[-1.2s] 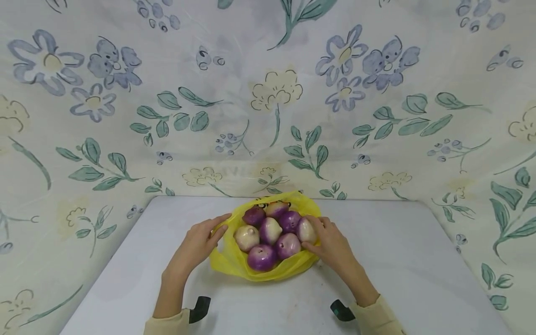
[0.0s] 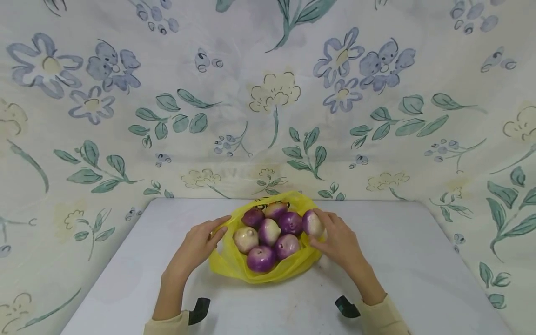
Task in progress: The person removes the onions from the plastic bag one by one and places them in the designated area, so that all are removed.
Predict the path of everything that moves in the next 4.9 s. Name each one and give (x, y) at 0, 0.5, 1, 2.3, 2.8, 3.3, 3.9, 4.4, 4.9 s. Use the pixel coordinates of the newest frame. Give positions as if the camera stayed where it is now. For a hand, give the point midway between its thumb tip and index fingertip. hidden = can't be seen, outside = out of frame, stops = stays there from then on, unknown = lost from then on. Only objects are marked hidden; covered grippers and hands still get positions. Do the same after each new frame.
white onion with purple end: (312, 223) (330, 214) (341, 212) (341, 221) (336, 220) stops
right hand: (298, 223) (313, 214) (325, 211) (325, 220) (322, 220) (321, 220) (320, 220) (321, 219) (315, 216)

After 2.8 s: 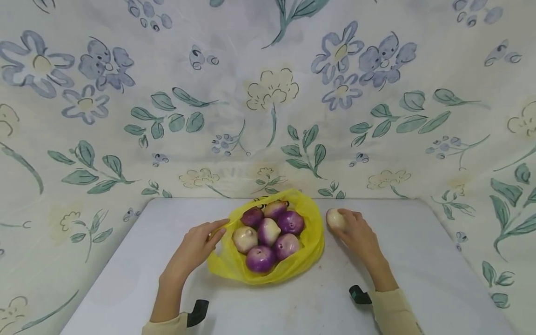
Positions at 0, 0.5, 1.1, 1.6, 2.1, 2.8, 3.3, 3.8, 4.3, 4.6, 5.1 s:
right hand: (321, 219) (321, 219) (319, 219) (320, 218) (314, 215) (298, 222) (287, 228) (280, 233) (277, 236) (275, 239) (273, 244)

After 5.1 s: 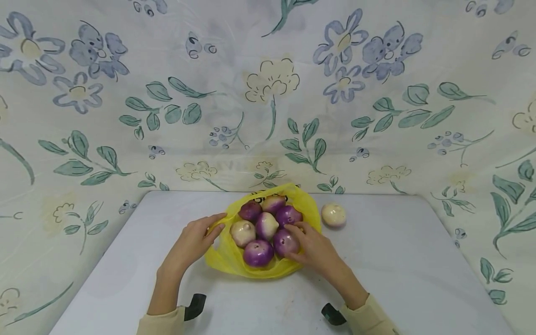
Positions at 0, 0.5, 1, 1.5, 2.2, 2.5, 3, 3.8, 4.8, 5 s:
pale purple onion: (286, 243) (286, 243) (286, 242) (287, 242) (297, 229) (307, 222) (322, 215) (337, 211) (348, 210) (349, 210)
right hand: (271, 239) (271, 242) (271, 243) (272, 241) (282, 230) (292, 223) (307, 216) (323, 211) (335, 211) (336, 211)

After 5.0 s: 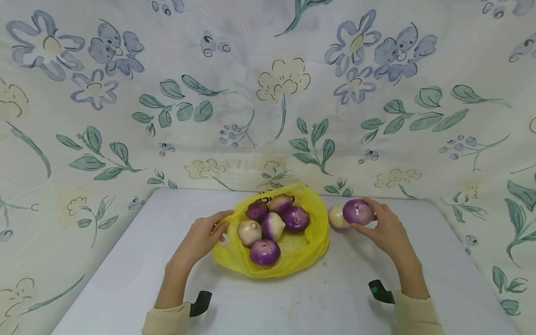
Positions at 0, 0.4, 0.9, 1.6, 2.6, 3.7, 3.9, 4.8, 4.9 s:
pale purple onion: (358, 212) (360, 214) (367, 214) (370, 220) stops
right hand: (343, 213) (345, 213) (351, 213) (355, 218) (356, 217) (360, 215) (359, 213) (348, 209) (346, 209)

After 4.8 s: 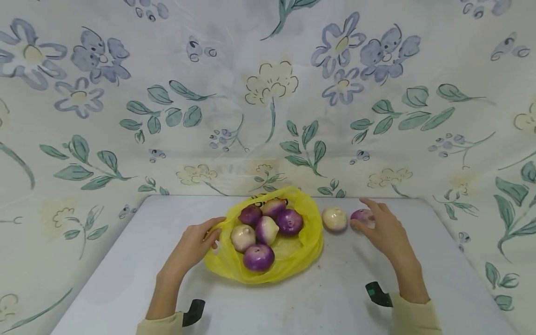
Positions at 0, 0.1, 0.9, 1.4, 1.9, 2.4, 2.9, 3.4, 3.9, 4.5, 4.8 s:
right hand: (341, 210) (338, 210) (317, 217) (305, 222) (296, 228) (290, 230) (280, 235) (257, 241) (247, 247) (243, 253) (242, 257)

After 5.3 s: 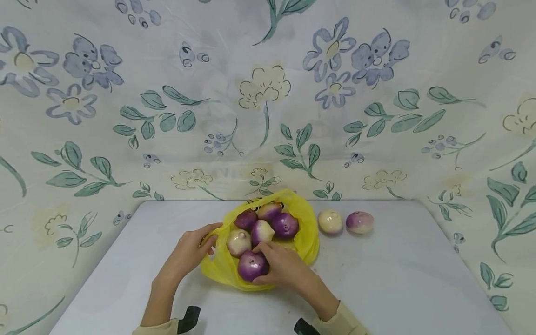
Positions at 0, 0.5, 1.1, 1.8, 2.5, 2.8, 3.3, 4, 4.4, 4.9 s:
large purple onion: (253, 266) (254, 265) (260, 254) (273, 239) (286, 229) (292, 224) (301, 221) (322, 216) (337, 216) (360, 216)
right hand: (240, 265) (240, 263) (247, 252) (260, 239) (271, 229) (279, 225) (288, 220) (308, 218) (323, 217) (346, 217)

